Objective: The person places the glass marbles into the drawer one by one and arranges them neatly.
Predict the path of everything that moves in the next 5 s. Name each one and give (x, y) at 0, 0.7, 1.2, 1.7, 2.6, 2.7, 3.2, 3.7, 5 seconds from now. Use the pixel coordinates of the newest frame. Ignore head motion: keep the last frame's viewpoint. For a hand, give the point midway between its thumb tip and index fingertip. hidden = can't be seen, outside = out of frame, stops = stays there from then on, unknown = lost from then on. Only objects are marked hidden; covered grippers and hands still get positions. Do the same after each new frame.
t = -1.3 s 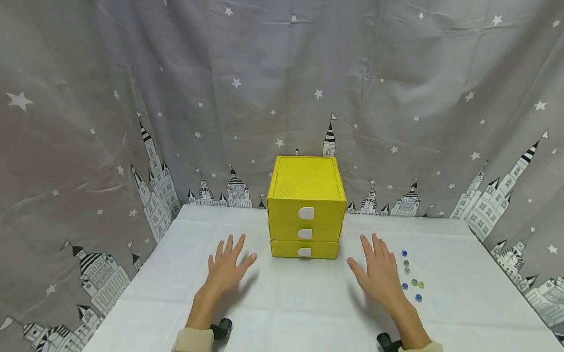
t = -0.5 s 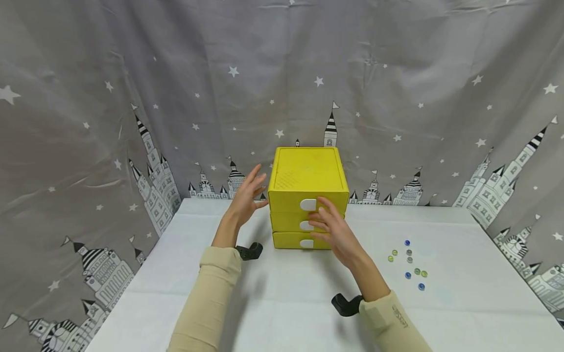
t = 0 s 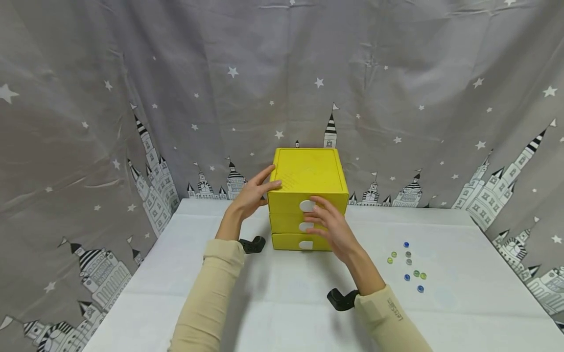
yellow drawer with white handle: (308, 203) (308, 204) (308, 210) (308, 214) (307, 222) stops
right hand: (301, 201) (300, 205) (299, 214) (300, 225) (300, 242) (300, 243) (301, 245) (309, 244) (394, 259)

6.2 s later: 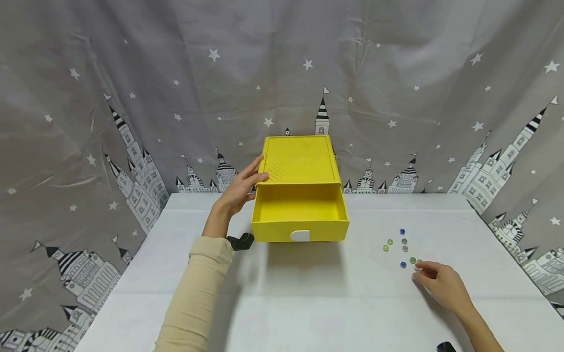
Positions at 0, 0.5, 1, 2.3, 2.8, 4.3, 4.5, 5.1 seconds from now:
blue glass marble: hidden (417, 274) (417, 274) (417, 270) (412, 260) (391, 241) (388, 236) (361, 211)
right hand: (404, 270) (405, 274) (406, 275) (405, 270) (397, 260) (378, 243) (374, 238) (349, 213)

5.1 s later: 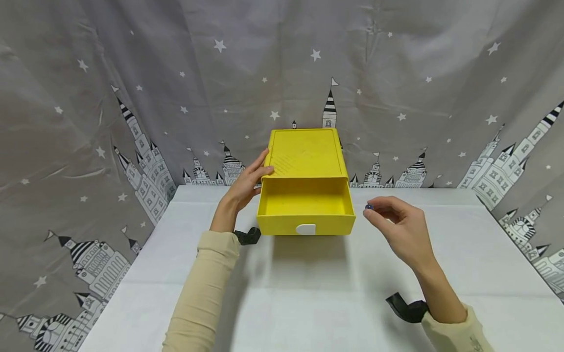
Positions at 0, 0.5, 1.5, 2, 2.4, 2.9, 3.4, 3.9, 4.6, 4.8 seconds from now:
blue glass marble: (368, 206) (348, 199) (332, 213) hidden hidden hidden hidden hidden hidden hidden
right hand: (356, 208) (337, 200) (326, 199) (326, 201) (327, 204) (348, 212) (357, 217) (374, 227) (390, 239) (393, 240)

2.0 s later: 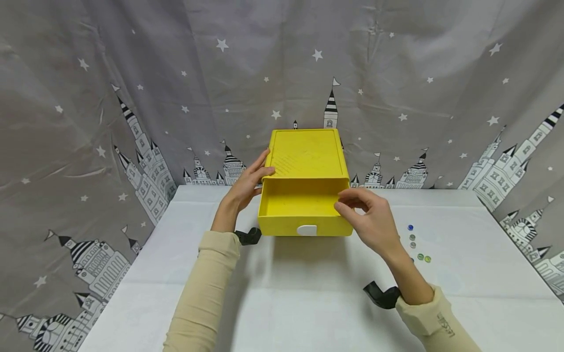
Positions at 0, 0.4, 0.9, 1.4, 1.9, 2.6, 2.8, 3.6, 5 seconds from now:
right hand: (328, 202) (329, 205) (350, 213) (359, 217) (375, 228) (392, 239) (394, 241) (397, 248) (400, 260)

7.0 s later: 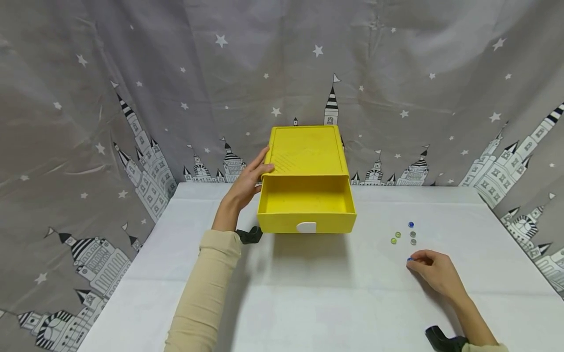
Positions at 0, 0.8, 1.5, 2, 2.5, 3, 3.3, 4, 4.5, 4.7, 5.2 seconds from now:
blue glass marble: (410, 259) (406, 254) (402, 246) (398, 240) (396, 235) (384, 227) (376, 220) (354, 201) (344, 197) (343, 198) hidden
right hand: (398, 261) (394, 254) (389, 247) (387, 241) (384, 238) (373, 229) (365, 222) (344, 204) (334, 200) stops

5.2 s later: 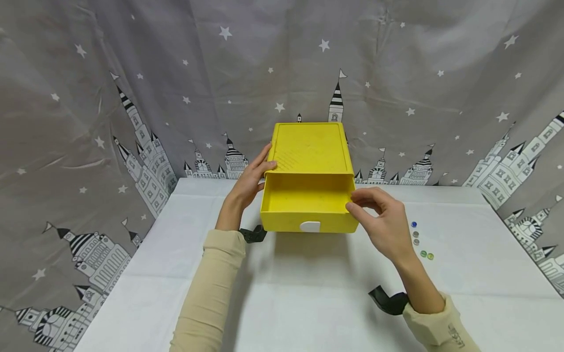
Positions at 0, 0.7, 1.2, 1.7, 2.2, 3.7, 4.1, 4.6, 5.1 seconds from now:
right hand: (339, 201) (342, 202) (353, 210) (367, 225) (380, 238) (420, 254) stops

